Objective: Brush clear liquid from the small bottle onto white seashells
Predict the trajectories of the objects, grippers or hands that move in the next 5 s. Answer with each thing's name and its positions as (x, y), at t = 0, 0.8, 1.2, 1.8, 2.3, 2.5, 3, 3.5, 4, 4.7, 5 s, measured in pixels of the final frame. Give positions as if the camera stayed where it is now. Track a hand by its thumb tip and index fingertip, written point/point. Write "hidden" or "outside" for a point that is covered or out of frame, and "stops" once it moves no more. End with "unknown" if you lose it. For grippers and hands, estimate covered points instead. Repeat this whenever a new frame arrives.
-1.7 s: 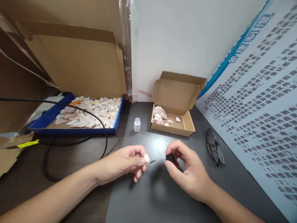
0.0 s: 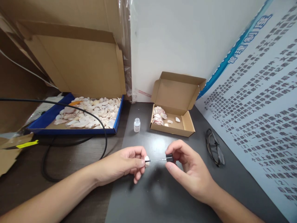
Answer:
black bottle cap with applicator brush: (168, 158) (170, 156) (168, 156) (169, 153) (171, 152) (168, 150) (169, 154) stops
left hand: (152, 163)/(144, 163) (149, 163)/(144, 163) (150, 163)/(145, 163) (150, 163)/(144, 163) (151, 164)/(145, 163) (152, 163)/(145, 163) (150, 162)/(145, 162) (149, 159)/(145, 162) (148, 155)/(145, 159) (148, 158)/(145, 161) (149, 159)/(145, 162)

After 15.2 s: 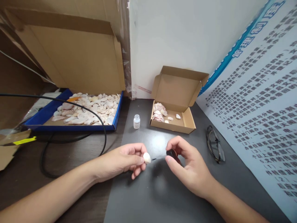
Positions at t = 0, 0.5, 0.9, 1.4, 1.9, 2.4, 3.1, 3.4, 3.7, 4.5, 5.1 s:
small white seashell: (147, 158) (146, 155) (148, 152) (145, 154) (145, 153) (145, 150) (145, 149) (145, 149) (144, 149) (147, 151) (145, 154)
black bottle cap with applicator brush: (168, 154) (169, 151) (169, 150) (170, 147) (170, 151) (168, 147) (168, 153) (168, 152) (168, 152) (173, 151) (170, 151)
left hand: (153, 162)/(144, 160) (149, 159)/(144, 158) (148, 156)/(145, 156) (149, 157)/(144, 156) (149, 157)/(143, 155) (147, 154)/(144, 153) (149, 152)/(144, 153) (149, 152)/(143, 153) (149, 152)/(142, 153) (149, 156)/(141, 154) (150, 154)/(143, 156)
right hand: (168, 158)/(169, 155) (167, 155)/(168, 152) (167, 151)/(169, 147) (168, 150)/(170, 148) (169, 153)/(170, 151) (166, 150)/(169, 147) (167, 156)/(171, 153) (166, 157)/(173, 154) (167, 156)/(171, 155) (169, 152)/(173, 151) (168, 153)/(173, 152)

